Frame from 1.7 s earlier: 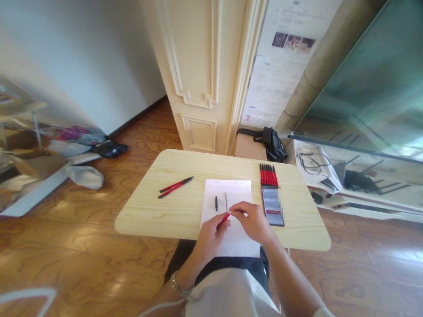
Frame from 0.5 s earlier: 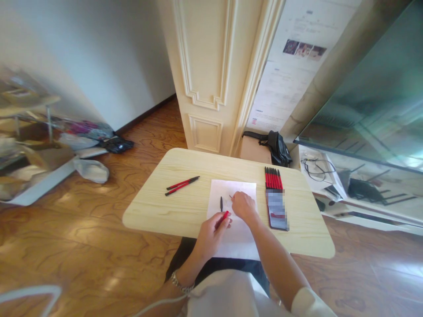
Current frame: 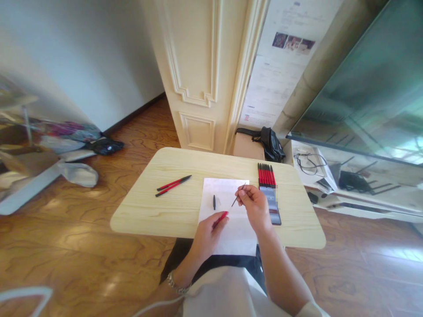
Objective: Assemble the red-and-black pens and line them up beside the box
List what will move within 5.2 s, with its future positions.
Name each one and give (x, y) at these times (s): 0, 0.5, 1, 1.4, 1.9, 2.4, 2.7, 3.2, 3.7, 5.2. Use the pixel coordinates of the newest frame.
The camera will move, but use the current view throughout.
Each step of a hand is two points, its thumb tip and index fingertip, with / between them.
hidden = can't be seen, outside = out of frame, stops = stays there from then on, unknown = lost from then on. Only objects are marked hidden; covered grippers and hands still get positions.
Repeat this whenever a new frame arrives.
red-and-black pen: (221, 219) (220, 219) (218, 219) (211, 219) (218, 218) (220, 219) (220, 218) (221, 218) (212, 221) (220, 218)
thin pen refill: (236, 199) (227, 208) (225, 209) (216, 207) (225, 203) (228, 204) (227, 204) (227, 207) (217, 208) hidden
black pen grip tip: (214, 203) (214, 203) (214, 203) (214, 203) (214, 203) (214, 203) (214, 203) (214, 203) (214, 203) (228, 204)
left hand: (227, 219)/(230, 215) (227, 219)/(230, 217) (225, 220)/(229, 216) (218, 218)/(221, 213) (224, 218)/(227, 215) (226, 220)/(228, 215) (225, 220)/(227, 216) (227, 221)/(230, 216) (217, 222)/(221, 218) (226, 219)/(229, 215)
right hand: (241, 192)/(240, 190) (228, 205)/(226, 205) (227, 211)/(226, 206) (221, 200)/(223, 202) (235, 191)/(232, 191) (234, 193)/(232, 194) (231, 195)/(230, 196) (230, 203)/(228, 205) (222, 202)/(221, 202) (231, 199)/(229, 197)

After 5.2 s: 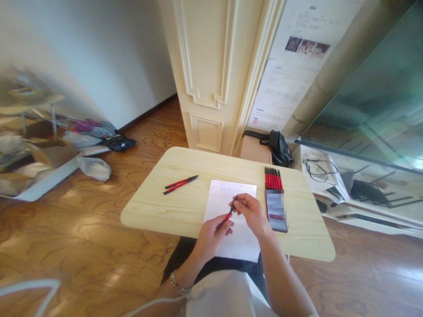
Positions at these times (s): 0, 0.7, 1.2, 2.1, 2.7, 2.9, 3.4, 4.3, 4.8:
red-and-black pen: (225, 220) (230, 214) (232, 212) (233, 216) (234, 216) (233, 216) (235, 218) (232, 212) (227, 209)
black pen grip tip: (233, 206) (236, 204) (236, 202) (237, 205) (238, 208) (237, 207) (239, 208) (236, 202) (214, 210)
left hand: (230, 222)/(234, 217) (235, 218)/(238, 217) (234, 217)/(238, 215) (236, 218)/(239, 217) (236, 219)/(240, 218) (236, 219)/(240, 219) (237, 221)/(239, 220) (235, 216)/(237, 216) (232, 213)/(234, 207)
right hand: (236, 202)/(235, 199) (237, 202)/(237, 199) (243, 198)/(237, 194) (242, 199)/(236, 200) (240, 202)/(238, 204) (241, 200)/(237, 202) (239, 203)/(239, 205) (241, 201)/(237, 198) (247, 206)/(245, 206)

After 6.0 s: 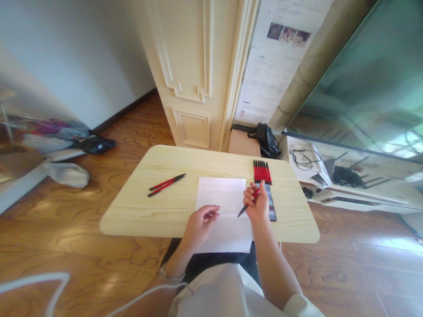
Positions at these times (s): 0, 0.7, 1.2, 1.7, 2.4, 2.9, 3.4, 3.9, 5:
red-and-black pen: (251, 199) (247, 193) (242, 194) (242, 194) (251, 191) (249, 194) (249, 194) (251, 192) (270, 171)
black pen grip tip: (243, 210) (234, 190) (231, 192) (231, 191) (242, 203) (237, 204) (238, 203) (237, 199) hidden
left hand: (218, 215)/(220, 209) (220, 204)/(226, 197) (220, 203)/(226, 195) (220, 203)/(226, 195) (220, 204)/(225, 196) (216, 209)/(218, 203) (221, 216)/(222, 212) (233, 223)/(235, 218) (233, 196)/(232, 191)
right hand: (261, 182)/(254, 185) (237, 189)/(239, 190) (231, 190)/(231, 191) (232, 190)/(231, 192) (258, 182)/(251, 179) (261, 181)/(256, 190) (262, 181)/(257, 189) (270, 183)/(259, 189) (269, 184)/(267, 180)

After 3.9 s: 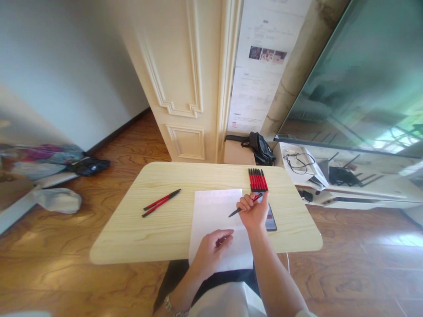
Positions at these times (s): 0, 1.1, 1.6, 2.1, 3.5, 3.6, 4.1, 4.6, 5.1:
red-and-black pen: (247, 203) (265, 179) stops
red-and-black pen: (161, 203) (161, 203) (161, 203) (161, 203) (159, 205) (160, 205) (166, 213) (213, 221) (218, 223)
black pen grip tip: hidden hidden hidden hidden hidden hidden (173, 202) (216, 209) (220, 211)
left hand: (231, 238)/(234, 232) (230, 209)/(229, 203) (212, 220)/(210, 214) (211, 226)/(211, 219) (157, 211)/(157, 209) (158, 210)/(158, 207) (163, 217)/(163, 218) (212, 228)/(212, 227) (221, 227)/(219, 229)
right hand: (265, 192)/(255, 199) (265, 193)/(264, 189) (272, 185)/(271, 184) (268, 184)/(268, 184) (229, 232)/(226, 225) (229, 231)/(226, 224) (229, 228)/(226, 222) stops

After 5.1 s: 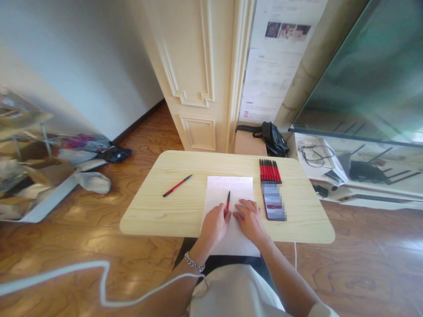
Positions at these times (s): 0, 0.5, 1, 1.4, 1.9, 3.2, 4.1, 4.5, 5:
left hand: (230, 212)/(227, 214) (218, 217)/(217, 221) (215, 220)/(213, 225) (214, 220)/(213, 227) (220, 213)/(224, 216) (230, 213)/(235, 218) (231, 213)/(235, 211) stops
right hand: (238, 213)/(235, 206) (240, 213)/(237, 209) (233, 206)/(233, 208) (223, 198)/(233, 201) (226, 195)/(224, 203) (236, 195)/(229, 195) (234, 196)/(229, 198) stops

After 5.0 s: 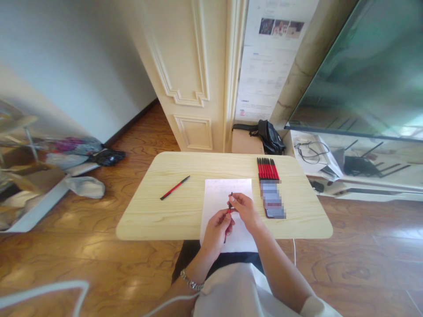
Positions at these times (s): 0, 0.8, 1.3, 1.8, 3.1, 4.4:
red-and-black pen: (228, 215) (226, 216) (214, 226) (208, 225) (214, 225) (220, 231)
black pen grip tip: (231, 200) (230, 200) (226, 194) (216, 202) stops
thin pen refill: hidden hidden (217, 207) (209, 209) (215, 211) (228, 200)
left hand: (231, 214)/(235, 212) (229, 215)/(231, 210) (216, 221)/(219, 217) (210, 218)/(213, 214) (217, 219)/(220, 215) (221, 223)/(225, 214)
right hand: (233, 198)/(230, 197) (231, 199)/(228, 197) (224, 191)/(225, 189) (215, 199)/(218, 203) (227, 199)/(225, 204) (229, 202)/(230, 202)

